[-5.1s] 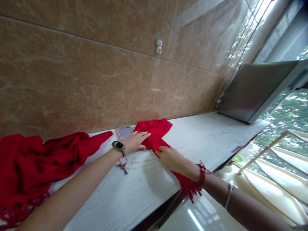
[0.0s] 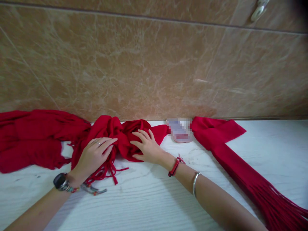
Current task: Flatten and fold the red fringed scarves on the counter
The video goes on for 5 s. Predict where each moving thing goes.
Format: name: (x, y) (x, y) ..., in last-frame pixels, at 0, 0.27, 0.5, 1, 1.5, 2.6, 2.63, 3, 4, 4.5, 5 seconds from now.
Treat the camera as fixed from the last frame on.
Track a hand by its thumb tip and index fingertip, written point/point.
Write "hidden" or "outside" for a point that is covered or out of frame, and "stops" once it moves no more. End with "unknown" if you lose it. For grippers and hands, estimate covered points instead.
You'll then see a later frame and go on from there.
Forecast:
red fringed scarf: (122, 140) (120, 135) (125, 128) (127, 134) (140, 142) (135, 151) (135, 151) (128, 164) (130, 170) (117, 161) (139, 164)
left hand: (111, 146)/(117, 140) (100, 139)/(105, 133) (91, 135)/(96, 129) (110, 146)/(118, 136) (77, 136)/(85, 121) (101, 141)/(104, 142) (97, 139)/(100, 139) (72, 132)/(77, 130) (112, 151)/(113, 154) (80, 137)/(83, 139) (103, 143)/(103, 132)
right hand: (133, 152)/(131, 142) (142, 137)/(138, 137) (165, 118)/(162, 117) (156, 133)/(151, 132) (177, 108)/(177, 99) (159, 142)/(159, 144) (159, 140)/(160, 142) (147, 143)/(148, 143) (139, 149)/(137, 151) (142, 142)/(142, 140) unknown

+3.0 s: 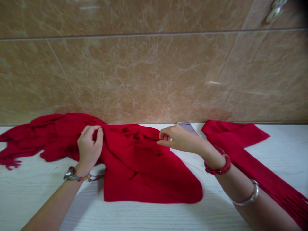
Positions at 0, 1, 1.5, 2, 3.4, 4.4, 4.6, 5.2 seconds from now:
red fringed scarf: (142, 162) (143, 167) (132, 158) (151, 163) (145, 143) (148, 148) (151, 147) (158, 134)
left hand: (99, 129)/(102, 128) (131, 147)/(131, 150) (106, 133)/(107, 135) (121, 140)/(122, 131) (107, 138)/(110, 129) (127, 147)/(131, 141) (121, 142)/(124, 136) (100, 130)/(105, 129)
right hand: (160, 142)/(161, 142) (153, 148)/(151, 149) (156, 141)/(156, 139) unknown

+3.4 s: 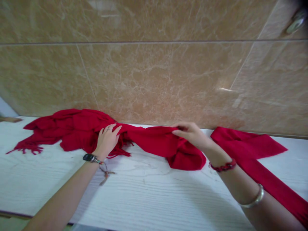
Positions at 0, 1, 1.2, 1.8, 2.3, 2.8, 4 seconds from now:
red fringed scarf: (154, 142) (157, 148) (160, 147) (168, 134) (158, 144) (174, 142) (157, 151)
left hand: (118, 134)/(122, 127) (137, 145)/(141, 139) (132, 140)/(134, 134) (115, 126)/(118, 125) (135, 138)/(137, 138) (105, 137)/(113, 127) (148, 161)/(160, 155)
right hand: (171, 134)/(168, 133) (170, 145)/(165, 142) (176, 138)/(172, 140) (218, 105)/(214, 103) (158, 152)/(152, 147) (219, 107)/(217, 98) (190, 127)/(183, 129)

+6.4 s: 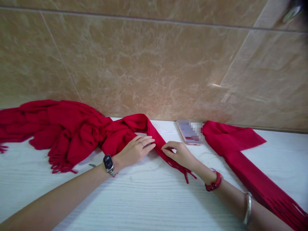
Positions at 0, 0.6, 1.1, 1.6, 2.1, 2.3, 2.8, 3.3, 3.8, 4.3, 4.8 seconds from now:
red fringed scarf: (128, 135) (126, 136) (129, 136) (132, 138) (132, 138) (133, 138) (136, 141) (148, 152) (150, 155) (150, 160) (154, 158)
left hand: (149, 150)/(156, 146) (150, 153)/(156, 149) (152, 153)/(157, 148) (152, 152)/(155, 151) (154, 154)/(155, 148) (153, 151)/(156, 147) (153, 150)/(153, 151) (151, 146)/(151, 147) (152, 147)/(153, 146) (155, 152)/(154, 152) (150, 145)/(149, 146)
right hand: (164, 150)/(160, 152) (165, 150)/(162, 150) (162, 150)/(160, 151) (168, 150)/(163, 153) (161, 150)/(159, 148) (165, 148)/(161, 149) (170, 147)/(166, 145) (174, 142)/(171, 145) (170, 148)/(165, 149) (161, 156)/(157, 151) (170, 142)/(169, 136)

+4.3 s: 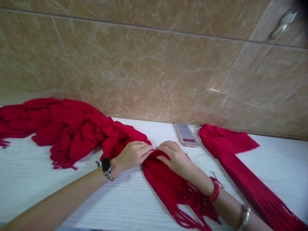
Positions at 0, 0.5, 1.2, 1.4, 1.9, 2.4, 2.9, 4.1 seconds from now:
red fringed scarf: (148, 159) (152, 157) (151, 155) (151, 154) (152, 155) (152, 154) (152, 154) (145, 138)
left hand: (153, 151)/(153, 151) (149, 145)/(148, 145) (149, 145)/(147, 147) (150, 147)/(148, 149) (149, 146)/(147, 148) (143, 146)/(146, 145) (144, 145)/(147, 145) (138, 148)/(141, 146)
right hand: (159, 156)/(155, 151) (168, 142)/(167, 137) (165, 146)/(164, 136) (160, 152)/(156, 150) (159, 152)/(157, 142) (164, 146)/(161, 139) (166, 145)/(164, 138) (175, 141)/(164, 139)

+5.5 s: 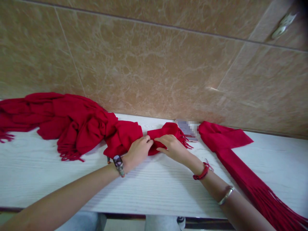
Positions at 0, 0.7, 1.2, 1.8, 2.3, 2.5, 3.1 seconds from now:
red fringed scarf: (142, 137) (143, 136) (145, 137) (146, 137) (149, 138) (150, 142) (151, 145)
left hand: (147, 145)/(152, 146) (150, 145)/(153, 145) (148, 146)/(150, 144) (147, 142)/(150, 142) (149, 140)/(151, 141) (144, 134)/(146, 136) (146, 138)/(149, 138)
right hand: (158, 147)/(155, 141) (166, 137)/(162, 136) (163, 140)/(160, 138) (162, 141)/(159, 141) (159, 143)/(155, 141) (168, 134)/(165, 136) (165, 136)/(162, 138)

